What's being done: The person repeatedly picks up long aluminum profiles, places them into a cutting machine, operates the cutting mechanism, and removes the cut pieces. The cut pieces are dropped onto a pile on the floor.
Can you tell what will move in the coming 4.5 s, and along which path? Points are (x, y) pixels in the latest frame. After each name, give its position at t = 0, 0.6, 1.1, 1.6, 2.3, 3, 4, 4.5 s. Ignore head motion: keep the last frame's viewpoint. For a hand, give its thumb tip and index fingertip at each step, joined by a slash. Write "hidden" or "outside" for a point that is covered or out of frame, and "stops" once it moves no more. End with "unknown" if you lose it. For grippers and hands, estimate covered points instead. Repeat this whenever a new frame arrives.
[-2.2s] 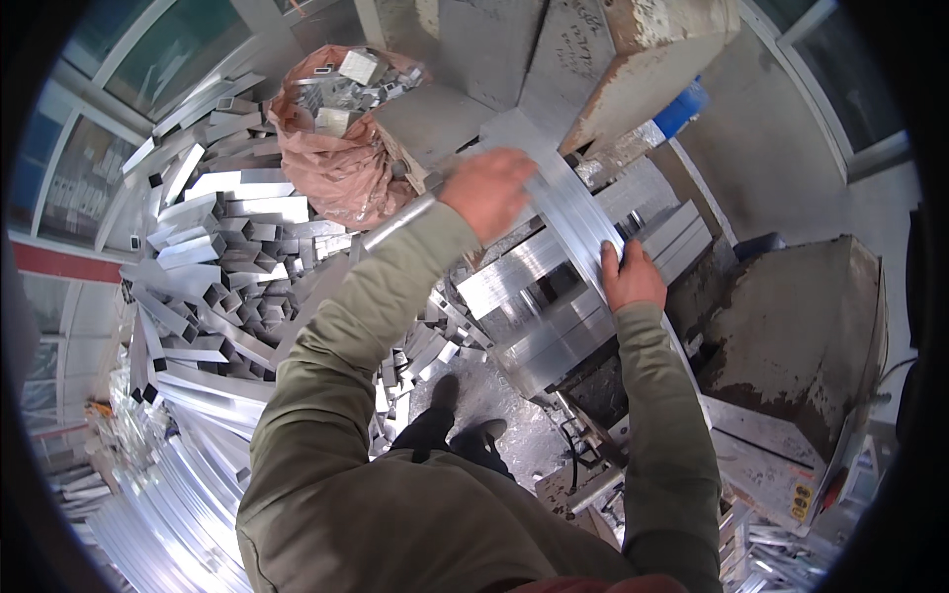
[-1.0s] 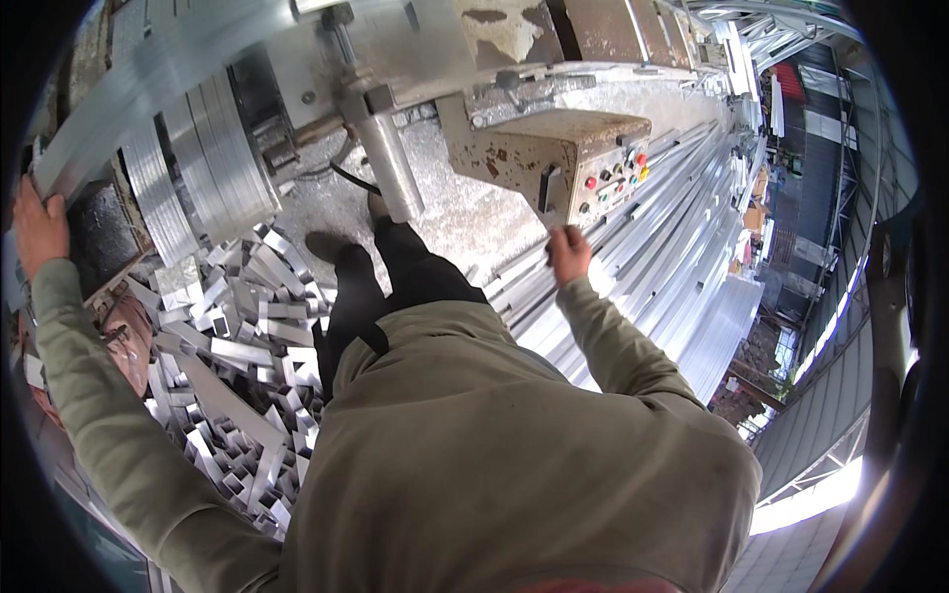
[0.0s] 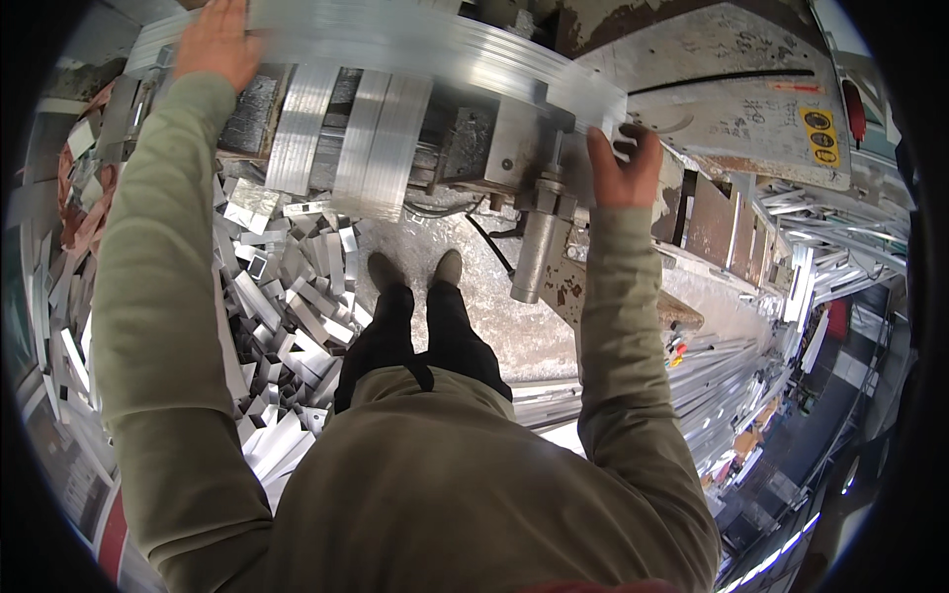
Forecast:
pair of square aluminum tubes: (397, 30) (354, 29) (437, 29) (331, 21) (309, 26) (320, 21) outside (453, 105)
single square aluminum tube: (393, 56) (345, 56) (331, 51) (319, 47) (300, 52) (311, 46) outside (423, 133)
left hand: (246, 32)/outside (269, 35)/outside (247, 35)/outside (278, 35)/outside (168, 59)/(136, 60) (293, 113)/(251, 72) outside (424, 89)/(452, 72)
right hand: (590, 140)/(621, 137) (597, 89)/(627, 88) unknown

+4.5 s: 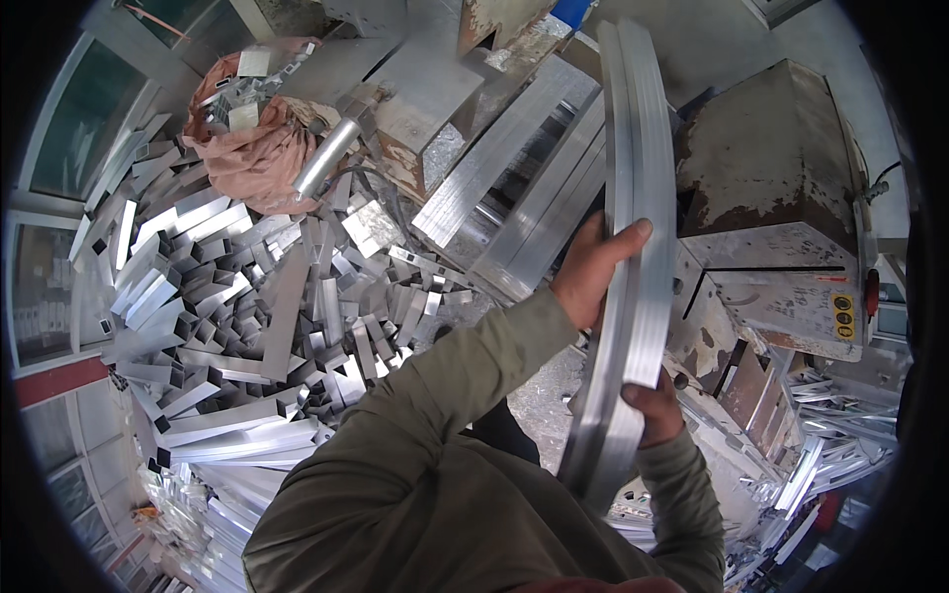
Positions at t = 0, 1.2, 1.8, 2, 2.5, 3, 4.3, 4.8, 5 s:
pair of square aluminum tubes: (649, 245) (514, 142) (501, 143) (491, 136) stops
single square aluminum tube: (618, 252) (405, 283) (430, 290) (437, 244) (497, 200) (492, 185) (504, 162) (497, 145) (495, 145)
left hand: (644, 228)/(644, 220) (392, 410)/(377, 385) (417, 425)/(397, 399) (425, 367)/(408, 341) (435, 342)/(419, 313) (438, 322)/(427, 297) (407, 399)/(395, 386) stops
right hand: (632, 388)/(618, 348) (480, 159)/(499, 172) (468, 170)/(481, 179) (477, 191)/(464, 196) (517, 167)/(513, 170) (508, 151)/(521, 159) (517, 137)/(527, 150) (496, 139)/(514, 150) (492, 138)/(511, 149)

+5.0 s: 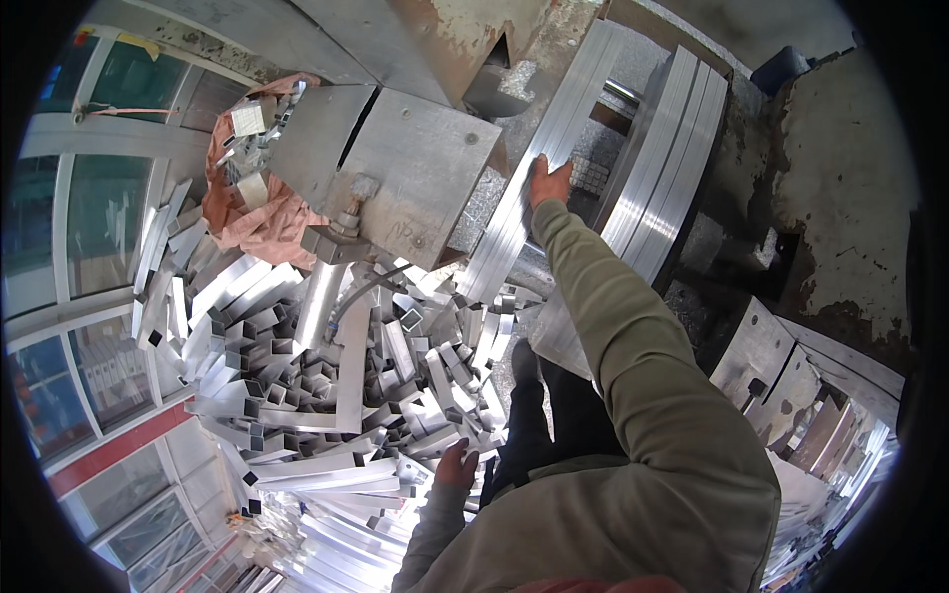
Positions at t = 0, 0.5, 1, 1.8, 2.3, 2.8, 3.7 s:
left hand: (476, 454)/(465, 440) (482, 448)/(471, 433) (480, 459)/(468, 446) (472, 471)/(464, 462) (456, 461)/(449, 449) (453, 461)/(446, 449) (458, 451)/(454, 446)
right hand: (542, 155)/(568, 159) (556, 155)/(547, 167) (577, 146)/(575, 149) unknown

